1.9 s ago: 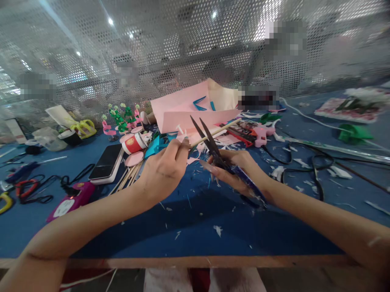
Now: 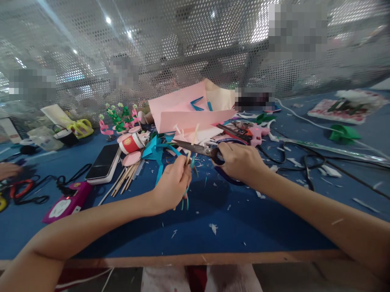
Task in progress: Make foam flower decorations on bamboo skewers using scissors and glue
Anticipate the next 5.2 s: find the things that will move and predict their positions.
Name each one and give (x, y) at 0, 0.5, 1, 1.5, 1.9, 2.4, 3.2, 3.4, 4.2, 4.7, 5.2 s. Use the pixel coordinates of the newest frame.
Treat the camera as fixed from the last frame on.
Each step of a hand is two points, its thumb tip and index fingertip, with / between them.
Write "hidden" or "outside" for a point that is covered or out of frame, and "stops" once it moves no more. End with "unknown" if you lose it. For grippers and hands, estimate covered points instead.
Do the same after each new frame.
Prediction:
large blue-handled scissors: (209, 152) (207, 154) (206, 155) (205, 157) (205, 157) (205, 156) (206, 154) (207, 154) (220, 127) (220, 121) (229, 128)
bamboo skewer with teal strips: (187, 161) (187, 162) (186, 163) (185, 164) (184, 164) (184, 163) (185, 164) (185, 163) (184, 155) (176, 147) (173, 149)
left hand: (191, 166)/(189, 173) (190, 165)/(190, 173) (187, 166)/(187, 175) (186, 168)/(188, 174) (185, 168)/(186, 172) (185, 167)/(185, 171) (185, 165)/(186, 170) (186, 164)/(187, 168) (184, 159)/(186, 161) (177, 153)/(178, 155) (176, 153)/(174, 153)
right hand: (215, 158)/(217, 151) (213, 159)/(217, 153) (214, 164)/(216, 160) (213, 166)/(213, 166) (210, 167)/(215, 168) (212, 168)/(217, 165) (213, 168)/(216, 163) (215, 168)/(216, 164) (212, 139)/(229, 140) (217, 119)/(224, 142) (219, 128)/(218, 151)

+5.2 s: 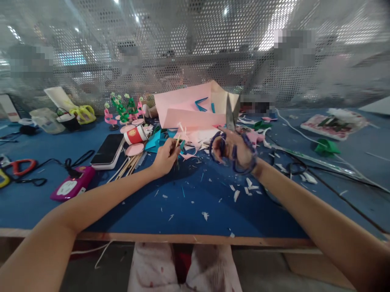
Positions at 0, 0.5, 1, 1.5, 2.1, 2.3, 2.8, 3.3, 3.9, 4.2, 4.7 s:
large blue-handled scissors: (230, 130) (214, 146) (207, 150) (205, 151) (203, 150) (204, 149) (204, 150) (205, 150) (203, 149) (204, 149) (207, 147)
bamboo skewer with teal strips: (177, 144) (177, 148) (177, 152) (178, 155) (177, 154) (177, 153) (178, 153) (179, 150) (178, 150) (178, 150) (178, 147)
left hand: (179, 147)/(178, 147) (180, 150)/(179, 150) (181, 154)/(179, 154) (182, 156)/(181, 156) (181, 156)/(181, 156) (180, 156)/(180, 155) (181, 158)/(182, 156) (180, 155)/(181, 155) (179, 153)/(181, 153) stops
right hand: (222, 129)/(218, 150) (206, 152)/(215, 152) (203, 154)/(213, 148) (203, 154)/(215, 148) (204, 152)/(215, 148) (204, 151)/(216, 146) (199, 154)/(214, 149) (202, 153)/(214, 152) (199, 154)/(211, 149) (202, 153)/(213, 150) (204, 150)/(216, 150)

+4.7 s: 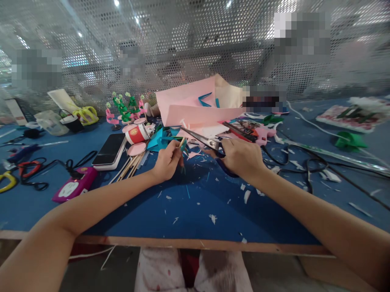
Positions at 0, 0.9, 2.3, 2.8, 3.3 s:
right hand: (210, 148)/(222, 148) (207, 152)/(219, 148) (209, 146)/(219, 149) (206, 154)/(216, 151) (205, 158)/(215, 155)

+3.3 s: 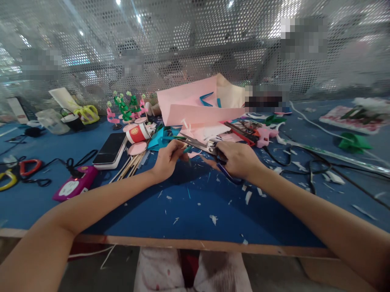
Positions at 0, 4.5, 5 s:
large blue-handled scissors: (210, 150) (234, 135) (231, 136)
bamboo skewer with teal strips: (183, 149) (191, 152) (184, 144)
left hand: (183, 149)/(184, 150) (188, 155)/(189, 156) (184, 147)/(184, 149)
right hand: (206, 158)/(216, 155) (228, 136)/(230, 145) (222, 141)/(221, 141)

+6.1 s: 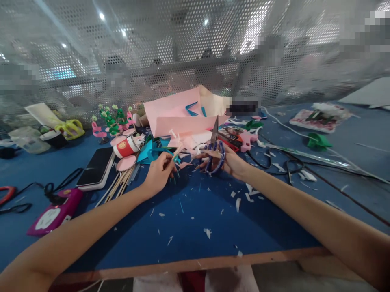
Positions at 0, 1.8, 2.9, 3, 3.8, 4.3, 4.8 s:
large blue-handled scissors: (214, 144) (212, 144) (197, 155) (197, 154) (196, 158) (200, 156) (201, 157)
right hand: (206, 152)/(204, 149) (198, 155)/(204, 146) (196, 164)/(202, 160) (197, 164)/(202, 160) (195, 165)/(199, 163) (198, 164)/(204, 159) (201, 161)/(207, 158)

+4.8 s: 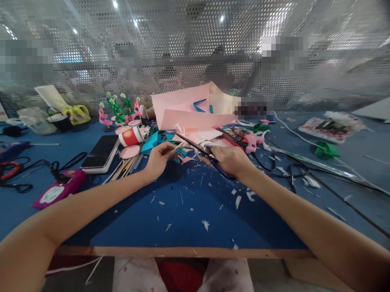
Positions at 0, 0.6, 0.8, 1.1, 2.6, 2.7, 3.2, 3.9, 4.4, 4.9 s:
large blue-handled scissors: (206, 152) (209, 145) (208, 149) (207, 147) (204, 148) (205, 148) (205, 150) (206, 149) (215, 146) (209, 148)
right hand: (206, 155)/(212, 154) (203, 157)/(209, 143) (204, 156)/(210, 153) (203, 154)/(211, 153) (204, 157)/(209, 148) (204, 156)/(210, 150) (204, 155)/(212, 152) (206, 155)/(213, 152) (209, 146)/(218, 148) (199, 162)/(206, 147)

